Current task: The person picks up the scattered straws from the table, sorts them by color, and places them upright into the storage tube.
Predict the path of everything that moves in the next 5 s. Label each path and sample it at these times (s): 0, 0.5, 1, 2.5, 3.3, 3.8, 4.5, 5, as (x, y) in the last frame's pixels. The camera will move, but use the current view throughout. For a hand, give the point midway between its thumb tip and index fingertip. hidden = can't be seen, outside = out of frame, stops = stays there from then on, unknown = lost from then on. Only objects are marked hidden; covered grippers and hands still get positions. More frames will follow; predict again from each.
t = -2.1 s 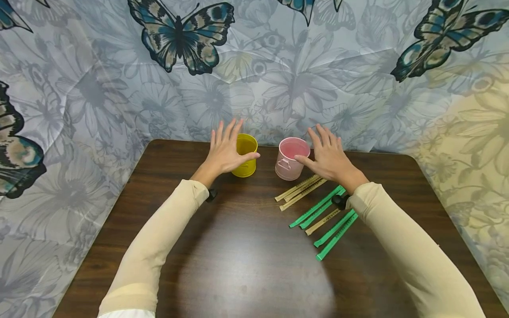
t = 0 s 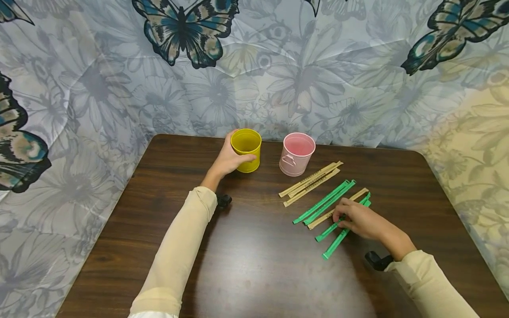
green wrapped straw: (344, 219) (334, 206) (309, 165) (234, 127) (229, 137) stops
right hand: (344, 226) (337, 208) (314, 167) (239, 128) (257, 147) (301, 179) (339, 226) (350, 240)

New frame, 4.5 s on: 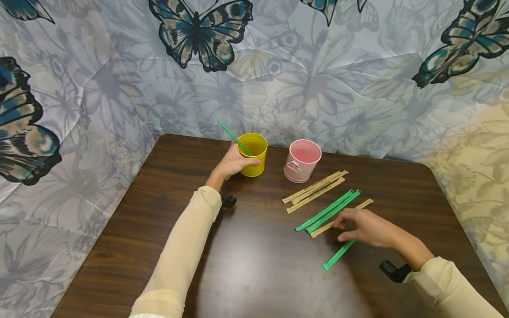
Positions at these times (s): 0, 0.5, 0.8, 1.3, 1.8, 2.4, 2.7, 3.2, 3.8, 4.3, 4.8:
green wrapped straw: (351, 243) (352, 243) (353, 243) (346, 239) (326, 204) (283, 155) (267, 128) (242, 132) (239, 148) stops
right hand: (344, 235) (354, 251) (355, 249) (352, 240) (330, 205) (291, 159) (274, 132) (248, 131) (257, 138) (280, 161) (314, 198)

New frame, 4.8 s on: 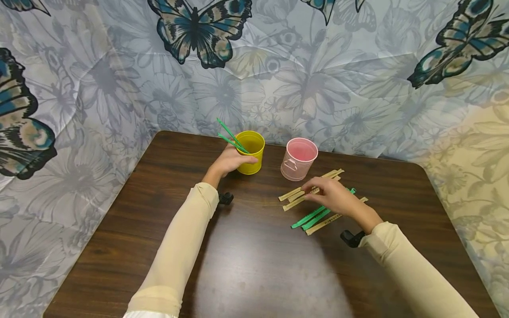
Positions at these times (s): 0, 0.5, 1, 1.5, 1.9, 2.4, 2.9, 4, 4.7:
green wrapped straw: (321, 208) (322, 208) (321, 211) (316, 201) (306, 180) (278, 135) (253, 116) (238, 145) (238, 145)
right hand: (311, 196) (325, 210) (327, 213) (324, 202) (310, 181) (285, 140) (260, 118) (261, 131) (303, 177)

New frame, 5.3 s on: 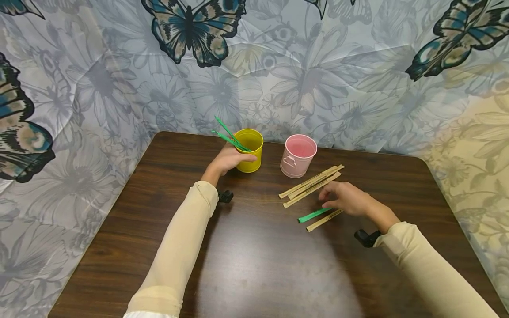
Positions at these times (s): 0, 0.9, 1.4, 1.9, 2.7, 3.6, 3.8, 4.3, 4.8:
green wrapped straw: (329, 208) (327, 205) (310, 180) (282, 155) (253, 112) (240, 146) stops
left hand: (262, 149) (261, 149) (261, 149) (261, 149) (261, 150) (261, 148) (262, 147) (249, 152) (275, 176)
right hand: (328, 205) (328, 208) (314, 181) (288, 155) (259, 113) (258, 131) (269, 143) (314, 184) (335, 215)

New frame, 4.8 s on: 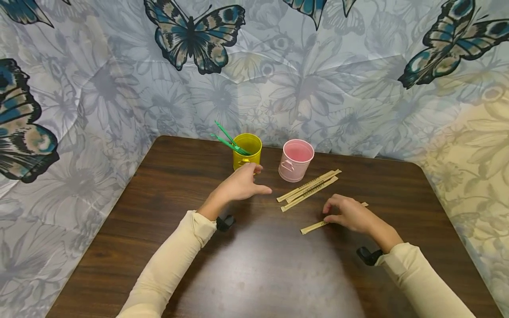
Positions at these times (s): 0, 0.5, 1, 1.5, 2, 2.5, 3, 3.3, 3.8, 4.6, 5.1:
brown paper-wrapped straw: (335, 218) (336, 219) (337, 222) (329, 205) (322, 166) (314, 125) (293, 137) (284, 150) stops
left hand: (273, 179) (296, 157) (304, 148) (306, 153) (308, 155) (309, 156) stops
right hand: (332, 218) (333, 226) (334, 228) (331, 207) (326, 166) (319, 126) (297, 136) (298, 139) (309, 166) (309, 199) (313, 204)

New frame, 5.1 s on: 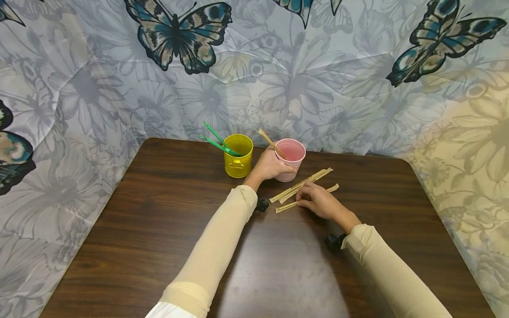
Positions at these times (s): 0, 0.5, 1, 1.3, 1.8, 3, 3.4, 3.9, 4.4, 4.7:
brown paper-wrapped straw: (307, 200) (312, 195) (315, 158) (305, 129) (285, 143) (274, 145) stops
brown paper-wrapped straw: (306, 185) (306, 185) (306, 185) (306, 185) (306, 185) (306, 185) (306, 186) (312, 193) (320, 197) (319, 184)
right hand: (305, 204) (316, 196) (319, 154) (311, 130) (289, 139) (304, 187) (304, 190) (306, 197) (313, 199) (317, 184)

